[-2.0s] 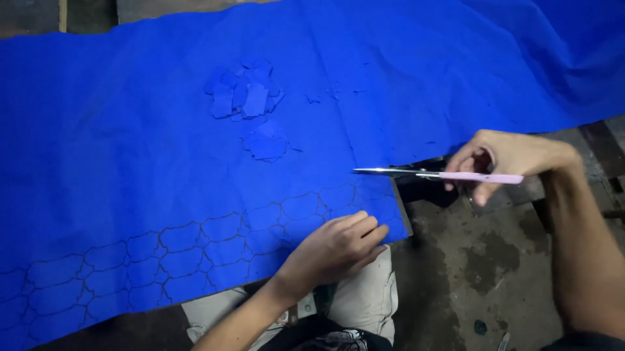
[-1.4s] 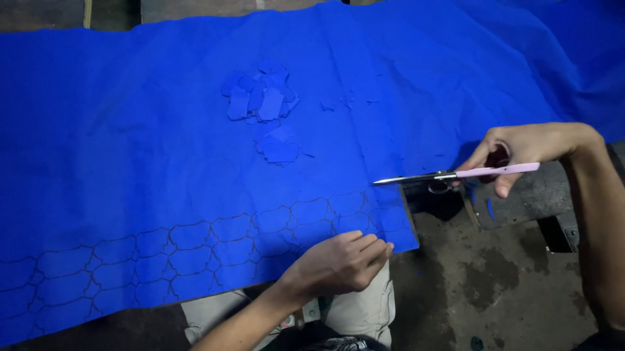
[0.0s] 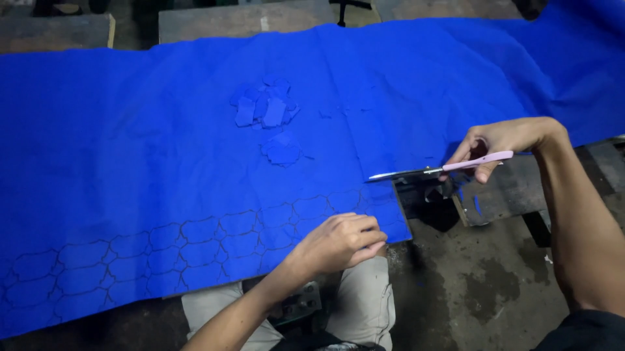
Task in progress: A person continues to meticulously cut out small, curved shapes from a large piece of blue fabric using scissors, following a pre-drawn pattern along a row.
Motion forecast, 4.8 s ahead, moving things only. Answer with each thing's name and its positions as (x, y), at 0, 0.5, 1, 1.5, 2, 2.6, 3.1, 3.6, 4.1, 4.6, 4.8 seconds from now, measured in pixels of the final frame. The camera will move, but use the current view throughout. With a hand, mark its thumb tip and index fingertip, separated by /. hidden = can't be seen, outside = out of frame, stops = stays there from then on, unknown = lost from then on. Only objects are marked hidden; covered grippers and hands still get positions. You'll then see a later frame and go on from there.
pink-handled scissors: (439, 170) (435, 168) (404, 175) (392, 177) (392, 177) (391, 179) (378, 180) (375, 181) (363, 183) (356, 184) (355, 184)
right hand: (481, 187)/(443, 180) (477, 187)/(438, 175) (443, 190)/(411, 182) (430, 193)/(406, 188) (426, 192)/(408, 188) (426, 195)/(408, 190) (409, 196)/(396, 190) (408, 199)/(395, 192) (396, 199)/(387, 193) (388, 202)/(378, 195) (387, 202)/(378, 195)

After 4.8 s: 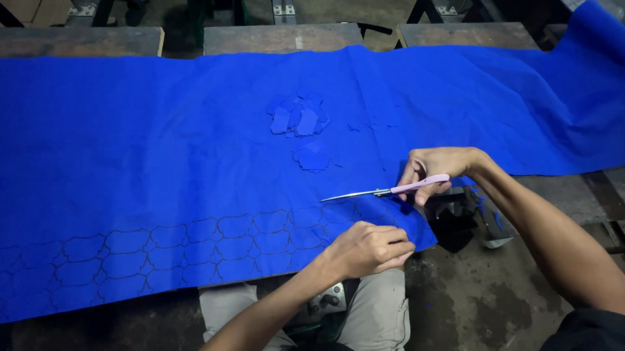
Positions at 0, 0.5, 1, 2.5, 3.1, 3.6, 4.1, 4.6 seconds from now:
pink-handled scissors: (385, 191) (378, 193) (374, 192) (357, 194) (350, 195) (342, 196) (339, 197) (332, 197)
right hand: (416, 209)/(406, 203) (409, 210)/(397, 206) (405, 209)/(395, 205) (389, 209)/(377, 204) (379, 211)/(370, 207) (370, 211)/(365, 209) (368, 211)/(364, 209) (360, 213)/(356, 209)

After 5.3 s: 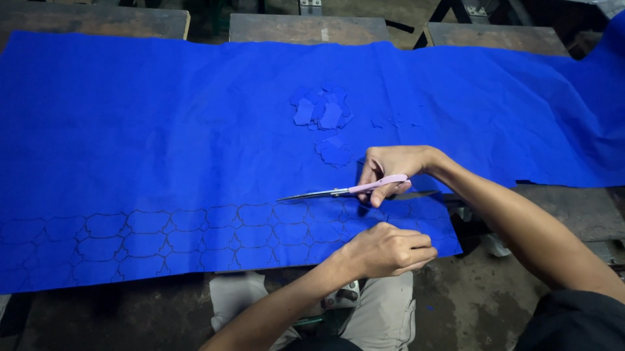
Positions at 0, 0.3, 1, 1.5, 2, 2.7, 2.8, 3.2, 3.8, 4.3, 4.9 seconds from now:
pink-handled scissors: (344, 191) (342, 191) (388, 185) (462, 252) (465, 323) (457, 343) (453, 340) (459, 336) (443, 326) stops
left hand: (429, 257)/(427, 256) (430, 257)/(427, 256) (426, 258)/(420, 253) (427, 267)/(434, 259) (426, 266)/(430, 261) (426, 262)/(417, 257) (427, 262)/(418, 258) (424, 269)/(420, 258) stops
right hand: (372, 209)/(366, 204) (370, 211)/(365, 205) (412, 214)/(408, 199) (464, 291)/(458, 289) outside outside outside outside outside outside outside

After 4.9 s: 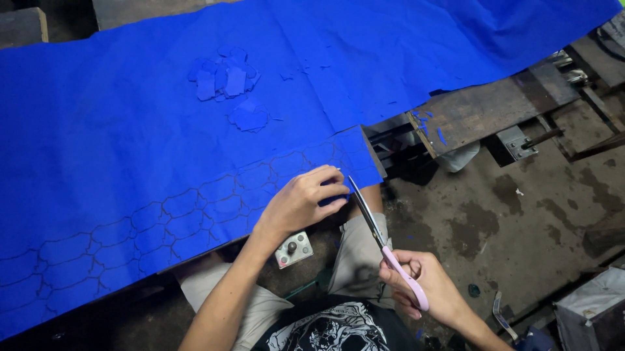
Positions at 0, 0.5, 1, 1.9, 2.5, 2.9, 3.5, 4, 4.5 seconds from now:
pink-handled scissors: (381, 243) (381, 243) (383, 242) (380, 239) (375, 234) (374, 231) (373, 228) (372, 225) (371, 223)
right hand: (376, 273)/(388, 281) (374, 273)/(389, 283) (376, 271)/(392, 282) (374, 268)/(387, 278) (367, 263)/(382, 272) (363, 257)/(381, 272) (365, 256)/(377, 268) (361, 250)/(381, 264) (363, 248)/(377, 263)

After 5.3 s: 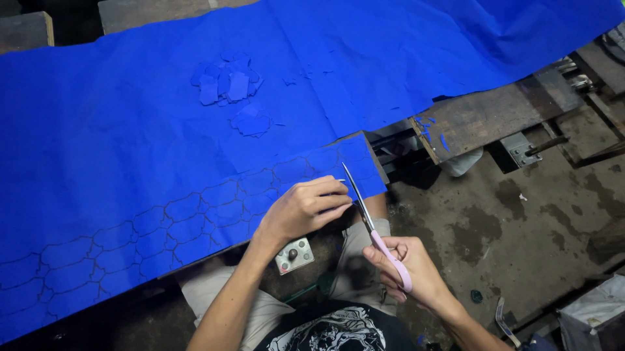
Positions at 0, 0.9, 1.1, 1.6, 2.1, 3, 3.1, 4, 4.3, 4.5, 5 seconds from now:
pink-handled scissors: (371, 227) (368, 219) (367, 217) (366, 214) (363, 213) (361, 205) (361, 204) (361, 202) (360, 198) stops
right hand: (361, 249)/(388, 267) (357, 240)/(384, 257) (357, 239)/(380, 255) (355, 234)/(380, 252) (352, 234)/(373, 250) (351, 223)/(378, 240) (351, 223)/(376, 240) (351, 222)/(378, 236) (352, 218)/(379, 232) (353, 218)/(361, 233) (351, 213)/(361, 229)

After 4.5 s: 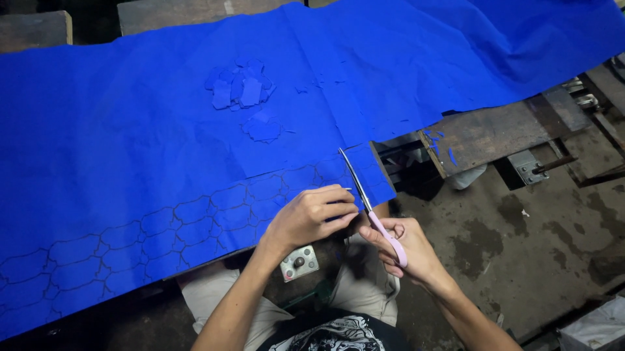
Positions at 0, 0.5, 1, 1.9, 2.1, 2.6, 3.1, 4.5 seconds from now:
pink-handled scissors: (369, 209) (367, 205) (377, 191) (394, 162) (390, 152) (309, 123) (293, 137) (315, 146)
small blue fabric strip: (372, 175) (372, 175) (372, 175) (358, 172) (326, 186) (275, 179) (267, 184) (260, 190)
left hand: (355, 214)/(357, 212) (355, 214)/(358, 212) (363, 218)/(362, 196) (365, 199)/(363, 191) (318, 172)/(324, 163) (262, 170)/(264, 165) (264, 173)/(251, 194) (276, 188)/(263, 186)
right hand: (361, 229)/(369, 244) (359, 224)/(368, 240) (366, 218)/(374, 226) (379, 190)/(383, 195) (372, 182)/(378, 190) (290, 148)/(298, 158) (276, 185)/(286, 171) (295, 188)/(303, 173)

